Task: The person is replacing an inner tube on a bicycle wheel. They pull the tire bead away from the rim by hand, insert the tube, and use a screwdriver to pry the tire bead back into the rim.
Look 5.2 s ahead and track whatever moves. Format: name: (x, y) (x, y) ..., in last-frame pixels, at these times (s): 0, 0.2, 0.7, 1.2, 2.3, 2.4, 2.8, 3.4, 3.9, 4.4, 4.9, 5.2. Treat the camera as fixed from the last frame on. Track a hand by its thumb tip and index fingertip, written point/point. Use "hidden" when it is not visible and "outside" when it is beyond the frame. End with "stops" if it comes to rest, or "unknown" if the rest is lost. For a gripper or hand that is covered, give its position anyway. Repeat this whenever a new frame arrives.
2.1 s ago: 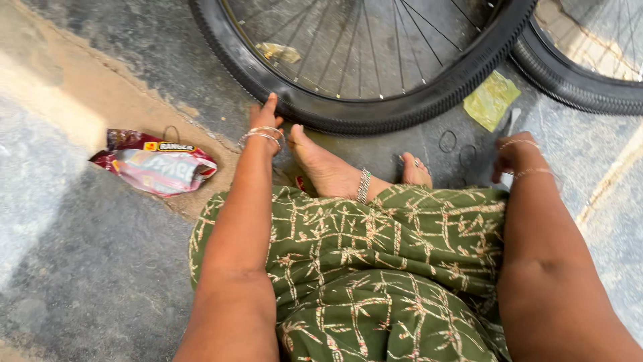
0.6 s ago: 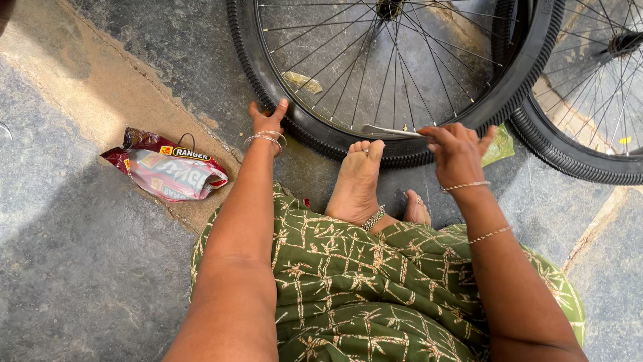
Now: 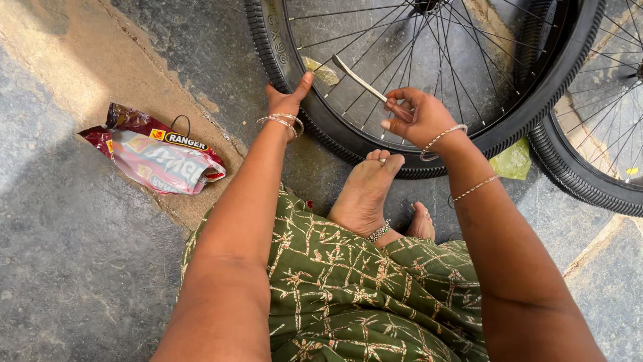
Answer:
black bicycle wheel with tire and inner tube: (422, 60) (421, 63) (417, 64) (414, 68) (420, 76) (422, 74) (427, 83) (422, 95) (425, 96) (422, 98) (426, 96) (418, 97)
flat screwdriver with reddish-brown handle: (374, 93) (366, 99) (370, 62) (350, 54) (309, 131) (314, 132) (376, 154) (405, 96) (412, 101) (394, 157) (386, 187) (388, 187)
left hand: (310, 77)/(278, 78) (307, 87)/(289, 79) (302, 91)/(289, 78) (298, 90)/(288, 74) (277, 79)/(266, 57) (294, 101)/(298, 84) (299, 106)/(296, 85) (312, 123)/(295, 87) (314, 124)/(296, 89) (317, 125)/(298, 86) (328, 125)/(304, 81) (351, 154)/(343, 139)
right hand: (387, 118)/(391, 99) (389, 118)/(389, 100) (404, 76)/(391, 56) (395, 40)/(372, 46) (303, 176)/(301, 168) (308, 175)/(304, 168) (393, 171)/(397, 155) (428, 71)/(421, 68) (426, 67)/(419, 69) (390, 177)/(388, 174) (390, 242)/(386, 224) (384, 243)/(383, 222)

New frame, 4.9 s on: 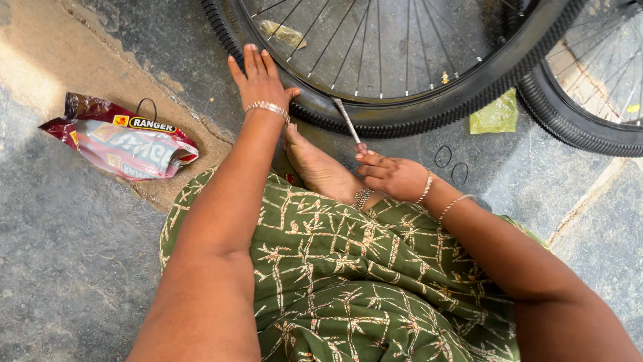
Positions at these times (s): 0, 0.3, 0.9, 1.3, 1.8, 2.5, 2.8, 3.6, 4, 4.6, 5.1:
black bicycle wheel with tire and inner tube: (392, 42) (385, 45) (379, 49) (381, 43) (389, 28) (383, 5) outside (386, 2) (388, 2) outside (385, 7)
flat screwdriver with reddish-brown handle: (356, 139) (366, 139) (414, 154) (459, 162) (491, 167) (442, 104) stops
left hand: (297, 90)/(264, 45) (324, 116)/(315, 102) (307, 131)/(313, 94) (314, 128)/(316, 91) (259, 47)/(229, 60) (250, 39)/(247, 39) (248, 42)/(246, 35) (224, 26)/(221, 32) (253, 52)/(258, 64) (273, 58)/(272, 55) (268, 53)/(268, 52)
right hand: (373, 199)/(367, 180) (367, 200)/(363, 180) (394, 179)/(393, 178) (457, 136)/(458, 126) (424, 153)/(419, 144) (362, 123)/(365, 117) (274, 47)/(283, 30) (254, 39)/(268, 44) (250, 29)/(267, 33) (243, 8)/(259, 14) (303, 76)/(306, 45)

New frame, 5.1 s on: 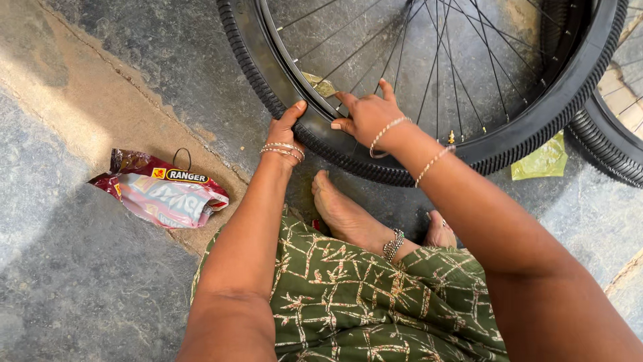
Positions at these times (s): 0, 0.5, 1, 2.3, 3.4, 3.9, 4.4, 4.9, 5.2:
left hand: (302, 104)/(302, 100) (298, 96)/(297, 95) (237, 71)/(247, 69) (294, 104)/(290, 92) (249, 58)/(236, 56) (294, 107)/(300, 103) (288, 101)/(289, 98) (281, 98)/(285, 95) (276, 99)/(278, 92)
right hand: (335, 128)/(340, 96) (334, 134)/(332, 104) (328, 132)/(327, 103) (334, 127)/(329, 116) (298, 99)/(307, 95) (278, 67)/(288, 70) (334, 76)/(342, 77) (310, 118)/(314, 116) (305, 113)/(314, 114)

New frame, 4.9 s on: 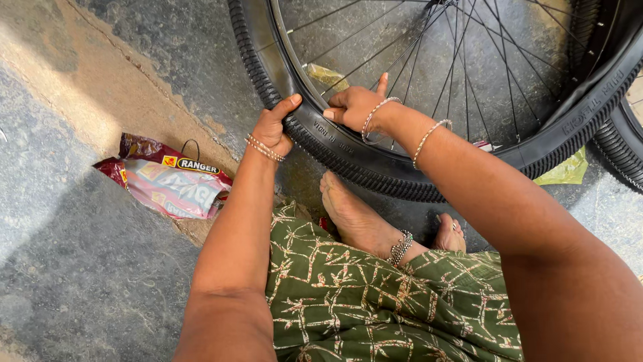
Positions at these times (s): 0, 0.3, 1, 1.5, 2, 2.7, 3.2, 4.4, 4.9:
black bicycle wheel with tire and inner tube: (437, 68) (441, 67) (438, 59) (439, 61) (436, 76) (426, 86) (411, 103) (433, 87) (435, 87)
flat screwdriver with reddish-brown handle: (507, 216) (507, 216) (507, 216) (507, 216) (507, 216) (507, 216) (516, 226) (392, 80) (394, 74)
left hand: (297, 98)/(300, 94) (292, 99)/(294, 91) (269, 88)/(284, 80) (307, 102)/(307, 95) (304, 100)/(302, 90) (298, 94)/(297, 79) (304, 90)/(298, 77) stops
right hand: (325, 118)/(329, 116) (320, 113)/(329, 114) (302, 85)/(314, 80) (297, 72)/(307, 55) (345, 119)/(368, 129) (357, 143)/(365, 116) (476, 205)/(482, 203) (420, 35)/(418, 47) (418, 34)/(403, 62)

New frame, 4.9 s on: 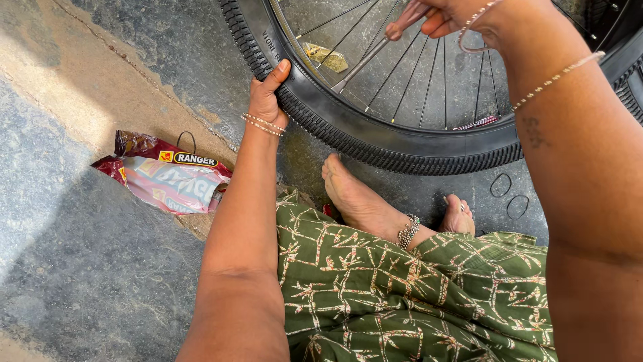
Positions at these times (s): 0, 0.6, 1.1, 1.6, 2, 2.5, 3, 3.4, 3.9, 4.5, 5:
black bicycle wheel with tire and inner tube: (430, 55) (432, 54) (447, 41) (447, 40) (434, 60) (433, 64) (430, 59) (435, 54) (441, 45) (438, 55) (432, 57)
flat screwdriver with reddish-brown handle: (384, 42) (314, 149) (320, 152) (320, 165) (432, 93) (414, 68) (359, 144) (340, 175) (329, 154) (414, 56) (364, 73)
left hand: (286, 65)/(283, 50) (288, 69)/(284, 59) (285, 79)/(286, 65) (302, 92)/(297, 79) (291, 81)/(284, 63) (288, 76)/(279, 56) (288, 78)/(281, 61) (278, 51)/(270, 37) (301, 79)/(302, 75) (296, 81)/(291, 63) (294, 80)/(289, 66)
right hand: outside/(394, 29) (290, 188)/(298, 182) (312, 203)/(311, 193) (321, 218)/(315, 208) (477, 91)/(502, 67) (449, 28)/(435, 35) (343, 176)/(349, 175) (326, 220)/(325, 215) (329, 205)/(320, 197) (450, 22)/(462, 4) (359, 84)/(361, 76)

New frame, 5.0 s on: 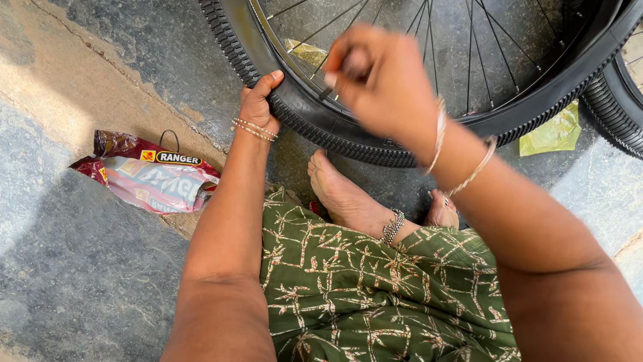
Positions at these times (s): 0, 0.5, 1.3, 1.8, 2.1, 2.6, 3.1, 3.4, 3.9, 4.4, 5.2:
black bicycle wheel with tire and inner tube: (417, 54) (423, 56) (425, 42) (430, 50) (428, 50) (400, 69) (439, 63) (434, 61) stops
flat screwdriver with reddish-brown handle: (345, 72) (319, 206) hidden hidden hidden (543, 168) (510, 131) (490, 110) (391, 81) (385, 151) (376, 258)
left hand: (278, 78)/(273, 62) (277, 72)/(267, 60) (286, 108)/(271, 109) (288, 96)/(285, 100) (294, 105)/(272, 95) (287, 95)/(274, 80) (292, 94)/(285, 85) (295, 97)/(288, 86) (295, 93)/(289, 81) (292, 93)/(282, 77) (223, 12)/(207, 7)
right hand: (340, 84)/(342, 76) (330, 263)/(321, 256) (462, 146)/(450, 123) (376, 137)/(386, 137) (353, 158)/(360, 149) (490, 103)/(483, 100) (427, 163)/(424, 156) (464, 107)/(483, 111) (431, 28)/(431, 42) (296, 138)/(325, 130) (375, 325)/(377, 307)

